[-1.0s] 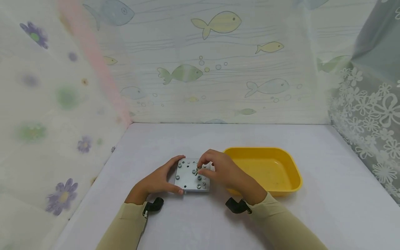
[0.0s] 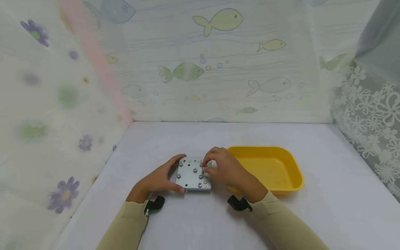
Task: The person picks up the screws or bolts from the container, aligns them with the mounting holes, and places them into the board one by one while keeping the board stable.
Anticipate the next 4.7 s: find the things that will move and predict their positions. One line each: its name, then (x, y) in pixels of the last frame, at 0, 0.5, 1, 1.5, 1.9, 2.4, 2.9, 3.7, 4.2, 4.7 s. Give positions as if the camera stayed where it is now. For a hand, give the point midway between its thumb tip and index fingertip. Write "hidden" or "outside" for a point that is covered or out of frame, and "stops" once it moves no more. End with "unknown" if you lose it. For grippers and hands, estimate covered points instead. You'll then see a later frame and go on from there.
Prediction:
right hand: (201, 169) (206, 164) (204, 168) (203, 170) (203, 171) (203, 172) (203, 172) (203, 171) (205, 168) (212, 160)

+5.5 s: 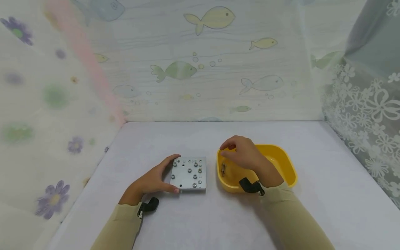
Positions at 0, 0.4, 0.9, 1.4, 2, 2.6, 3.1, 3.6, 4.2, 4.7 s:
small silver screw: (224, 167) (224, 167) (224, 167) (224, 167) (226, 164) (227, 166) (228, 167) (228, 165) (230, 157) (227, 151)
right hand: (219, 153) (221, 157) (223, 159) (223, 166) (226, 165) (228, 167) (230, 167) (230, 166) (231, 159) (229, 151)

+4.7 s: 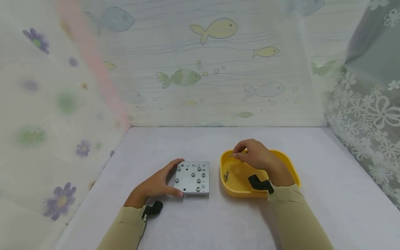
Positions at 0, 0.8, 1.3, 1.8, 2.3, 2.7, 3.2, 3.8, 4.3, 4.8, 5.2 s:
small silver screw: (231, 155) (222, 154) (216, 157) (209, 160) (207, 162) (204, 163) (201, 167) (196, 173) (189, 181) (187, 187) (185, 188)
right hand: (232, 156) (223, 154) (217, 156) (211, 159) (208, 161) (205, 162) (201, 166) (195, 171) (190, 179) (187, 185) (185, 187)

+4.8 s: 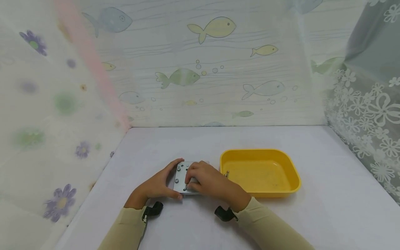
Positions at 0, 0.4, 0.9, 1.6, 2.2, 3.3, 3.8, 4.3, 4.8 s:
right hand: (187, 185) (185, 187) (183, 189) (183, 190) (184, 190) (193, 175) (206, 167) (220, 168) (227, 169)

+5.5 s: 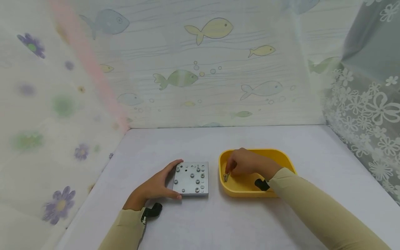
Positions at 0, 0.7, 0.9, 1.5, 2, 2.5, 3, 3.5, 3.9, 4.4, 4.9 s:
small silver screw: (227, 177) (228, 176) (228, 175) (227, 167) (223, 157) (212, 146) (202, 144) (194, 152) (191, 158) (195, 161) (193, 166)
right hand: (227, 174) (228, 174) (228, 173) (229, 165) (226, 155) (216, 146) (205, 142) (196, 148) (193, 154) (195, 159) (193, 163)

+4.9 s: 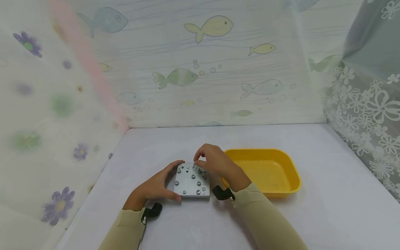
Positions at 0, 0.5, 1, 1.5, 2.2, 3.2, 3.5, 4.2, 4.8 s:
small silver screw: (194, 165) (189, 169) (187, 170) (187, 171) hidden (187, 171) stops
right hand: (193, 163) (188, 167) (186, 168) (185, 171) (185, 171) (191, 162) (195, 161) (207, 167) (222, 168)

